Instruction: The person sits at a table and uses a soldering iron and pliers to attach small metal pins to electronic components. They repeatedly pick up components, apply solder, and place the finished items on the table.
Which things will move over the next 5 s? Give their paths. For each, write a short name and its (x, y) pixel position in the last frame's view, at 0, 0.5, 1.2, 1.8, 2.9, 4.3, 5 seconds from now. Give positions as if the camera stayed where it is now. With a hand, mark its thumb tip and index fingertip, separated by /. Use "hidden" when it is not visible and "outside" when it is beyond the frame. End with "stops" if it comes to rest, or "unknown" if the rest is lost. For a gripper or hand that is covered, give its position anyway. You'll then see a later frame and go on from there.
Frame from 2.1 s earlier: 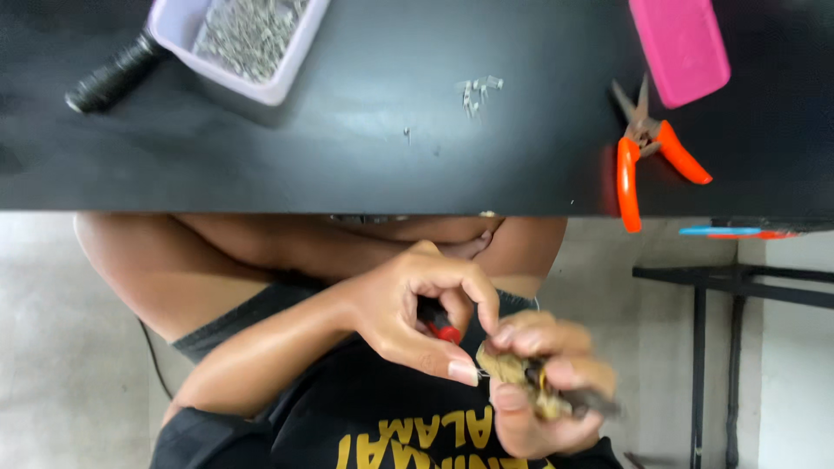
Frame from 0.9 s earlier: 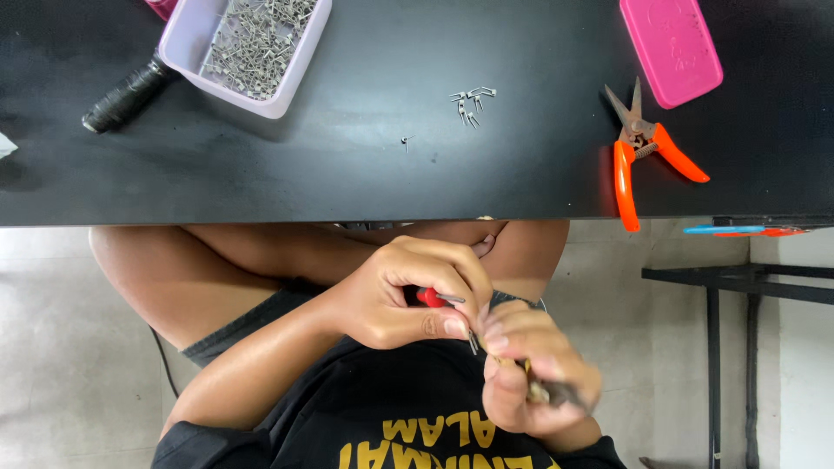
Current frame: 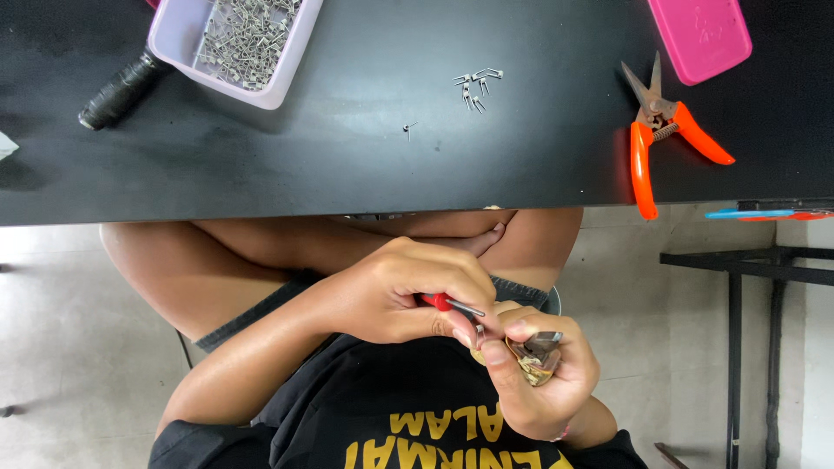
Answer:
pliers with yellowish wrapped handles: (536, 356) (539, 298) (493, 296) (481, 309) (481, 309) (485, 306) (487, 278)
red and black screwdriver-like rod tool: (440, 301) (419, 296) (380, 206) (362, 264) (406, 258) (440, 234) (406, 232)
small two-legged metal coil: (478, 334) (475, 312) (448, 153) hidden hidden hidden hidden
small two-legged metal coil: (407, 129) (407, 129) (407, 129) (407, 129) (454, 253) (450, 232) (438, 221)
left hand: (469, 338)/(489, 322) (466, 318)/(479, 299) (414, 188)/(417, 155) (387, 248)/(398, 225) (402, 264)/(412, 252) (438, 227)/(435, 245) (424, 222)/(434, 230)
right hand: (492, 343)/(514, 334) (518, 292)/(522, 275) (497, 267)/(495, 261) (492, 125)/(482, 83) (462, 254)/(456, 246) (479, 317)/(482, 283) (491, 285)/(511, 281)

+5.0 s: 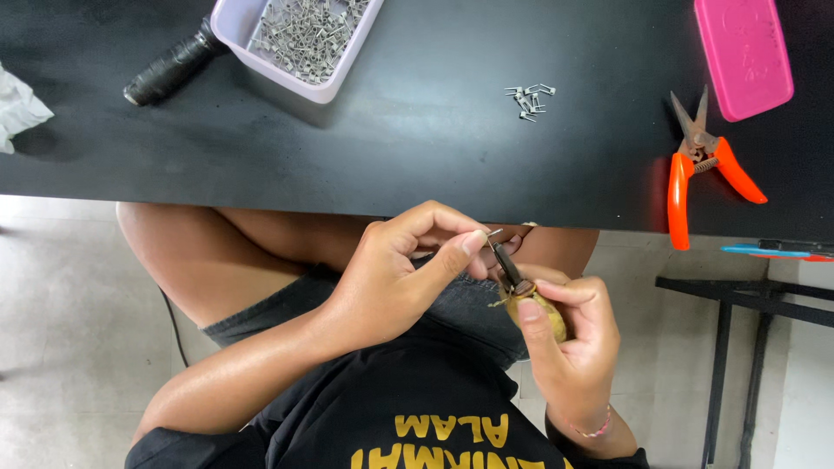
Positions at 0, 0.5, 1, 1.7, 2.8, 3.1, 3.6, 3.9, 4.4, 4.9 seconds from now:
pliers with yellowish wrapped handles: (526, 298) (522, 302) (517, 306) (518, 303) (527, 309) (529, 309) (529, 314) (531, 316) (534, 316) (537, 319)
red and black screwdriver-like rod tool: (456, 246) (440, 255) (450, 251) (455, 264) (462, 266) (479, 246) (478, 250) (459, 251) (465, 278) (460, 273)
small two-legged metal coil: (487, 237) (485, 238) (480, 245) (491, 251) (500, 253) (497, 243) (500, 244) (497, 250) (491, 267) (497, 269)
left hand: (478, 238)/(483, 246) (479, 247)/(480, 207) (465, 245)/(467, 252) (475, 257)/(488, 251) (475, 254)/(500, 249) (477, 235)/(495, 229) (497, 257)/(493, 220) (494, 248)/(495, 231) (465, 261)/(492, 269) (497, 284)/(500, 250)
right hand: (528, 305)/(547, 302) (521, 311)/(539, 301) (526, 313)/(532, 304) (519, 312)/(533, 304) (522, 321)/(543, 312) (521, 319)/(544, 315) (523, 323)/(545, 322) (521, 326)/(545, 322) (526, 331)/(549, 321) (533, 332)/(554, 321)

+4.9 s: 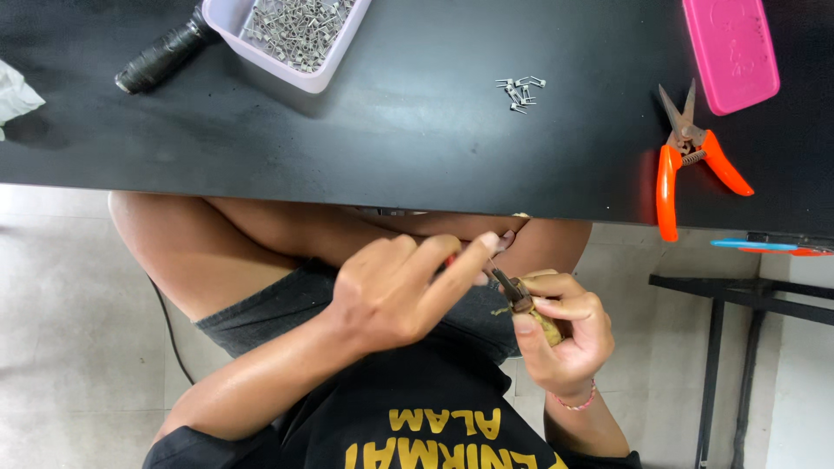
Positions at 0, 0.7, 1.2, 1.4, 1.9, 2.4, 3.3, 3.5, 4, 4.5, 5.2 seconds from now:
pliers with yellowish wrapped handles: (526, 307) (528, 305) (526, 298) (526, 300) (527, 301) (531, 308) (545, 326) (539, 338) (533, 347) (535, 339) (537, 323)
red and black screwdriver-like rod tool: (450, 261) (457, 264) (452, 257) (458, 258) (452, 260) (449, 261) (470, 303) (486, 313) (479, 316) (470, 314) (480, 348)
small two-legged metal coil: (487, 258) (497, 257) (495, 247) (498, 249) (494, 250) (497, 256) (515, 302) (504, 323) (486, 326) (481, 328) (493, 353)
left hand: (486, 271)/(489, 238) (484, 270)/(494, 244) (480, 266)/(469, 220) (490, 261)/(491, 236) (481, 254)/(484, 219) (489, 256)/(487, 255) (504, 315)/(497, 297) (486, 314)/(494, 311) (480, 309)/(477, 317) (481, 312)/(484, 321) (489, 339)/(480, 352)
right hand: (523, 321)/(543, 311) (522, 316)/(542, 309) (521, 306)/(540, 300) (522, 310)/(539, 303) (522, 309)/(541, 305) (526, 317)/(545, 311) (561, 330)/(564, 317) (545, 353)/(552, 330) (530, 364)/(547, 356) (537, 358)/(557, 342) (548, 333)/(553, 322)

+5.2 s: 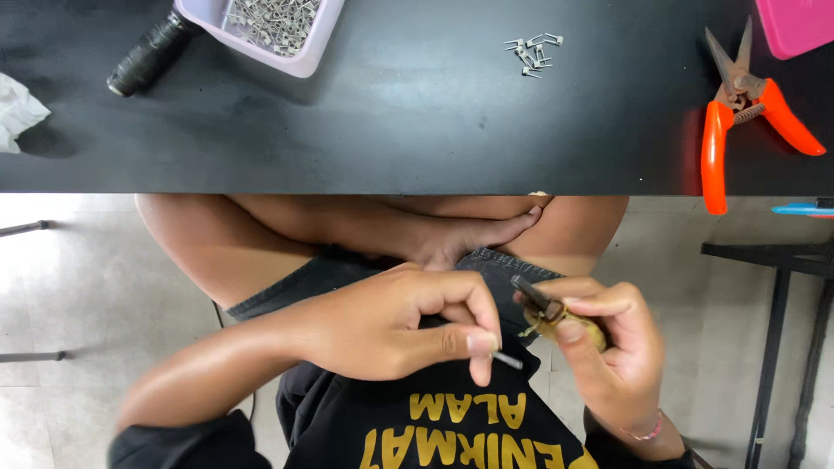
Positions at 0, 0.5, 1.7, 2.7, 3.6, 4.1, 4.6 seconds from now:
pliers with yellowish wrapped handles: (556, 315) (549, 326) (545, 329) (533, 336) (559, 447) (559, 436) (572, 408)
red and black screwdriver-like rod tool: (485, 350) (443, 277) (453, 271) (464, 276) (469, 340) (463, 329) (468, 321)
small two-legged metal coil: (499, 356) (515, 297) (522, 273) (523, 288) (495, 399) (507, 378) (519, 377)
left hand: (494, 341)/(486, 354) (507, 292)/(501, 299) (513, 272)/(522, 275) (513, 284)/(498, 297) (491, 402)/(500, 374) (495, 389)/(515, 372) (502, 365)/(518, 368)
right hand: (567, 327)/(575, 314) (558, 342)/(570, 327) (552, 343)/(571, 329) (565, 339)/(567, 325) (505, 409)/(560, 443) (516, 382)/(561, 425) (527, 386)/(555, 382)

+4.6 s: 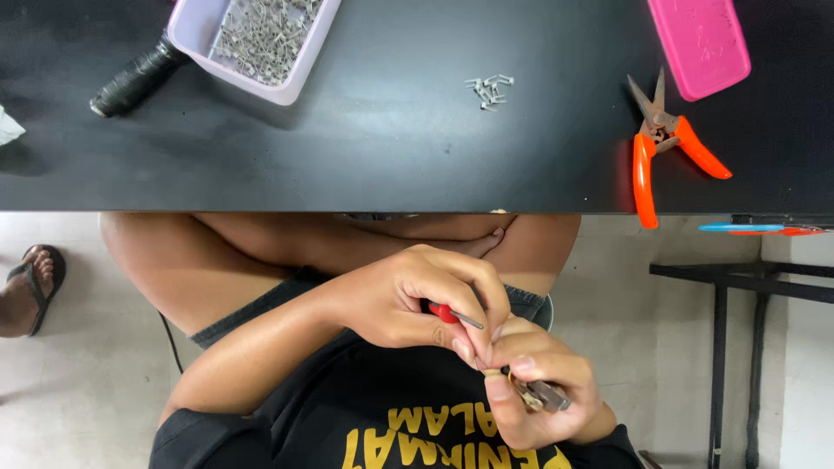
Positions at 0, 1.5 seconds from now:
pliers with yellowish wrapped handles: (538, 392) (512, 291)
red and black screwdriver-like rod tool: (443, 313) (408, 323)
small two-legged metal coil: (490, 365) (467, 336)
left hand: (475, 349)/(489, 354) (464, 346)/(466, 329)
right hand: (498, 378)/(522, 368) (489, 291)/(494, 272)

